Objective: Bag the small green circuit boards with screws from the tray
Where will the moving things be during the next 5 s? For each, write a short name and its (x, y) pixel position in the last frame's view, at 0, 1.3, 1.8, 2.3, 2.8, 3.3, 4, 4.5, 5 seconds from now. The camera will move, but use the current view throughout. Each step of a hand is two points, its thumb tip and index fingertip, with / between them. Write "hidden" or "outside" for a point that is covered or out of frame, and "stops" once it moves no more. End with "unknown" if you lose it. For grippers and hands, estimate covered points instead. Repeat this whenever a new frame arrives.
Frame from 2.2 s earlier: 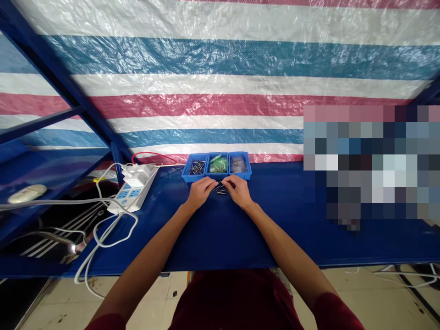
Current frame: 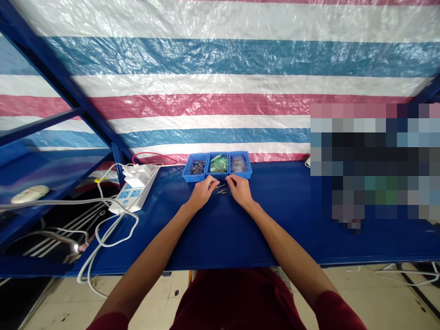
small metal screw: (220, 182) (219, 181) (217, 181) (221, 182) (205, 173) hidden hidden hidden hidden
left hand: (218, 183)/(217, 184) (218, 181)/(216, 178) (218, 181)/(219, 183) (220, 184)/(220, 184) (207, 174)/(206, 176) (213, 181)/(214, 182) (213, 188)/(215, 191) (214, 181)/(217, 185) (218, 183)/(218, 184)
right hand: (228, 178)/(224, 182) (224, 180)/(222, 184) (227, 177)/(226, 184) (223, 182)/(222, 185) (227, 177)/(226, 189) (227, 193)/(225, 191) (224, 190)/(226, 190) (223, 182)/(221, 184) (225, 180)/(225, 185)

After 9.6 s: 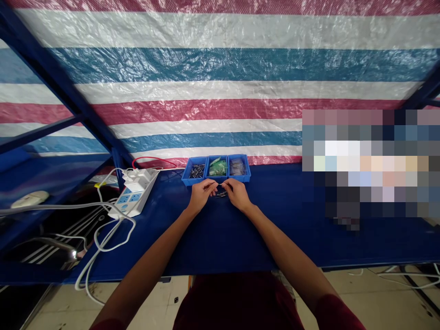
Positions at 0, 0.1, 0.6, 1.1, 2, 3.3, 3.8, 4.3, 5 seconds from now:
left hand: (217, 184)/(218, 186) (219, 185)/(217, 191) (218, 186)/(215, 195) (216, 183)/(216, 187) (216, 183)/(214, 185) (219, 185)/(217, 180) (217, 184)/(214, 192) (216, 183)/(218, 183) (215, 184)/(219, 183)

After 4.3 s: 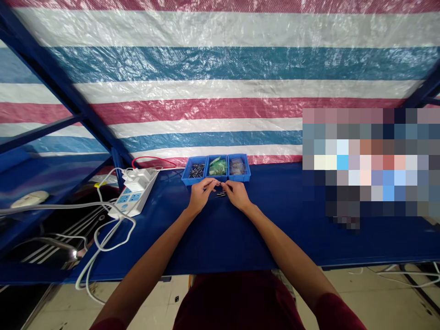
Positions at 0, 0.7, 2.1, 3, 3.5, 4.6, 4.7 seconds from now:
small metal screw: (220, 183) (218, 181) (200, 169) hidden hidden hidden hidden
left hand: (216, 182)/(218, 183) (215, 184)/(219, 182) (199, 173)/(198, 175) (206, 178)/(208, 173) (205, 177)/(208, 172) (220, 193)/(219, 191) (220, 193)/(219, 191)
right hand: (222, 184)/(224, 193) (224, 182)/(223, 185) (225, 184)/(224, 186) (240, 174)/(237, 175) (239, 174)/(237, 175) (224, 193)/(224, 192) (225, 192)/(225, 192)

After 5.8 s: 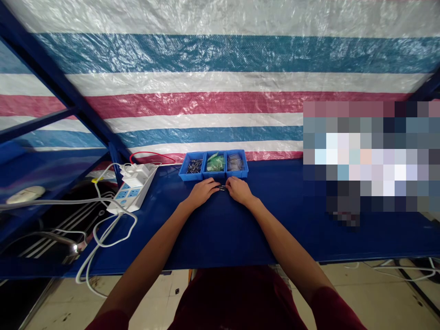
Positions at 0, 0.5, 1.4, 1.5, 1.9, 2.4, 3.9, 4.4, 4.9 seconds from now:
small metal screw: (223, 187) (220, 181) (218, 180) (218, 180) (218, 178) (214, 178) (219, 182) stops
left hand: (219, 188)/(221, 186) (216, 181)/(215, 182) (216, 180)/(215, 183) (215, 180)/(215, 182) (215, 178)/(215, 178) (213, 177)/(211, 179) (218, 182)/(213, 188) (216, 180)/(216, 183) (216, 180)/(215, 182)

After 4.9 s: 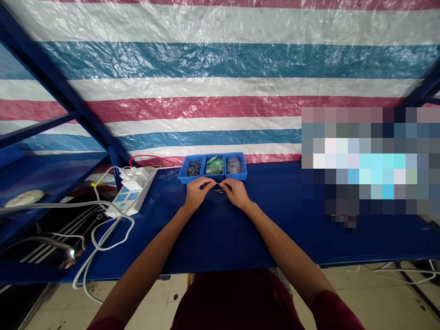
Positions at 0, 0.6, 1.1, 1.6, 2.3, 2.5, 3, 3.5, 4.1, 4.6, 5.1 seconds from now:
small metal screw: (217, 183) (212, 181) (216, 181) (216, 183) (198, 163) hidden hidden hidden hidden hidden hidden
small metal screw: hidden hidden hidden hidden hidden hidden (220, 189) (220, 185) (218, 183) (215, 181) (219, 182)
left hand: (215, 183)/(214, 184) (211, 179)/(211, 181) (214, 183)/(215, 183) (213, 182)/(215, 180) (196, 167)/(195, 170) (198, 169)/(193, 164) (215, 184)/(219, 182) (217, 184)/(216, 186) (215, 183)/(212, 187) (213, 181)/(214, 183) (217, 185)/(216, 185)

